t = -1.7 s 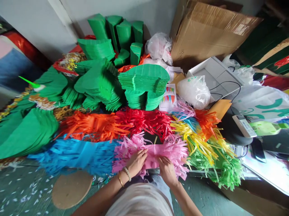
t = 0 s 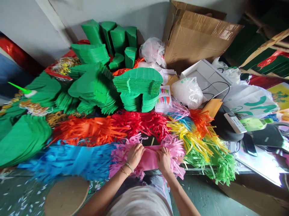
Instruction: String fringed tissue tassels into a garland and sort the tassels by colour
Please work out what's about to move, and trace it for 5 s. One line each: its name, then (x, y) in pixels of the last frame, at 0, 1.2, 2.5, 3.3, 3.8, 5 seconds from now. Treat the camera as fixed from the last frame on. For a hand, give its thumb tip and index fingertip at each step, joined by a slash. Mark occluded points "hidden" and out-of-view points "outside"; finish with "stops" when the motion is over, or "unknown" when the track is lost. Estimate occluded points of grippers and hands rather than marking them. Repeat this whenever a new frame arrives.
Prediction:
left hand: (144, 149)/(144, 150) (144, 150)/(150, 149) (147, 147)/(151, 147) (144, 144)/(145, 144) (146, 148)/(150, 149) (129, 158)/(138, 158)
right hand: (157, 152)/(155, 152) (154, 153)/(150, 150) (152, 150)/(151, 150) (157, 146)/(156, 147) (153, 150)/(149, 149) (162, 148)/(158, 144)

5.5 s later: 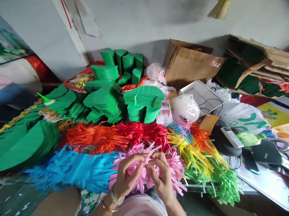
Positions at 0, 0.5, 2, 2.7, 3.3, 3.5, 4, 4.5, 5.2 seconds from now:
pink fringed tissue tassel: (147, 163) (145, 167) (143, 165) (147, 175) (148, 180) (148, 181) (149, 177) stops
left hand: (143, 163)/(145, 162) (142, 165)/(145, 163) (139, 160)/(142, 161) (145, 169)/(148, 171) (147, 173)/(148, 178) (147, 173)/(149, 178) (145, 173)/(149, 173) (148, 173)/(151, 173) (149, 174)/(151, 175)
right hand: (150, 165)/(147, 168) (147, 167)/(146, 163) (148, 158)/(147, 159) (152, 169)/(150, 169) (152, 174)/(151, 175) (152, 174)/(151, 176) (154, 172)/(152, 172) (155, 172)/(153, 172) (156, 174)/(154, 174)

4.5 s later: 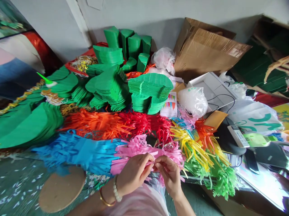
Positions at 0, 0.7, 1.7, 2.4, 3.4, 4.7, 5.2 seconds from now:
pink fringed tissue tassel: (153, 168) (154, 169) (173, 156) hidden hidden hidden hidden
left hand: (150, 165)/(153, 165) (151, 166)/(153, 167) (167, 149)/(169, 149) (152, 125)/(151, 119) (156, 125)/(157, 119) (149, 128)/(151, 126) (148, 119)/(148, 121)
right hand: (157, 165)/(155, 164) (158, 166)/(156, 166) (185, 148)/(181, 147) (160, 125)/(156, 118) (160, 126)/(157, 122) (157, 128)/(155, 128) (162, 124)/(164, 116)

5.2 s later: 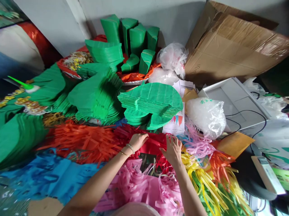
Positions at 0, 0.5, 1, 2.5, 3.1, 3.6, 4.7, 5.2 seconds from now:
red fringed tissue tassel: (155, 144) (150, 144) (149, 145) (148, 145) (151, 142) stops
left hand: (147, 137)/(148, 139) (148, 136)/(147, 136) (143, 140)/(145, 140) (146, 141)/(151, 140) (143, 140)/(147, 138) (141, 141)/(147, 136) (144, 135)/(148, 133) (146, 136)/(150, 135)
right hand: (164, 146)/(167, 136) (156, 141)/(155, 137) (160, 147)/(155, 145) (155, 148)/(150, 140) (159, 144)/(156, 139) (154, 144)/(154, 136) (158, 134)/(157, 135) (156, 138)/(154, 135)

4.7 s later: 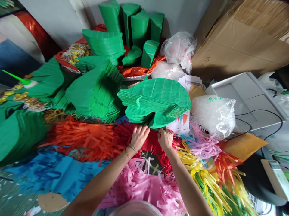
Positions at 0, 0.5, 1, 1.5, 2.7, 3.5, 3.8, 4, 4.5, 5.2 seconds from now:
red fringed tissue tassel: (153, 139) (154, 140) (153, 139) (151, 139) (151, 139) (153, 141) (153, 145) (141, 181) outside outside
left hand: (146, 134)/(150, 131) (149, 135)/(152, 134) (145, 131)/(146, 131) (145, 132)/(149, 132) (145, 130)/(148, 129) (150, 132)/(154, 132) (146, 134)/(155, 131) (117, 149)/(129, 144) outside outside
right hand: (160, 133)/(160, 133) (159, 137)/(157, 134) (160, 132)/(160, 133) (156, 135)/(154, 135) (157, 131)/(158, 133) (157, 135)/(155, 132) (161, 143)/(163, 132) (161, 146)/(163, 135) outside outside

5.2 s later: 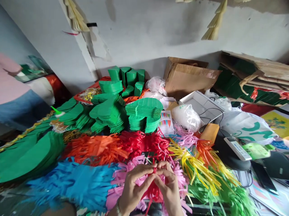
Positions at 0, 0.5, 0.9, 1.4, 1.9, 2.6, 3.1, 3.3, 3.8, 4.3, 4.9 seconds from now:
red fringed tissue tassel: (153, 185) (153, 183) (154, 196) (146, 191) (134, 187) (133, 191) (136, 190) (137, 189) (136, 190) (141, 186) (144, 187)
left hand: (152, 174)/(156, 171) (154, 177)/(156, 178) (154, 182)/(155, 183) (145, 174)/(150, 176) (131, 172)/(135, 176) (134, 173)/(138, 176) (138, 172)/(142, 175) (137, 170)/(142, 172) (137, 170)/(136, 173) (139, 170)/(140, 174) (143, 176)/(142, 179)
right hand: (154, 173)/(152, 176) (158, 178)/(155, 175) (156, 181)/(155, 181) (150, 171)/(150, 174) (146, 156)/(145, 153) (149, 159)/(149, 155) unknown

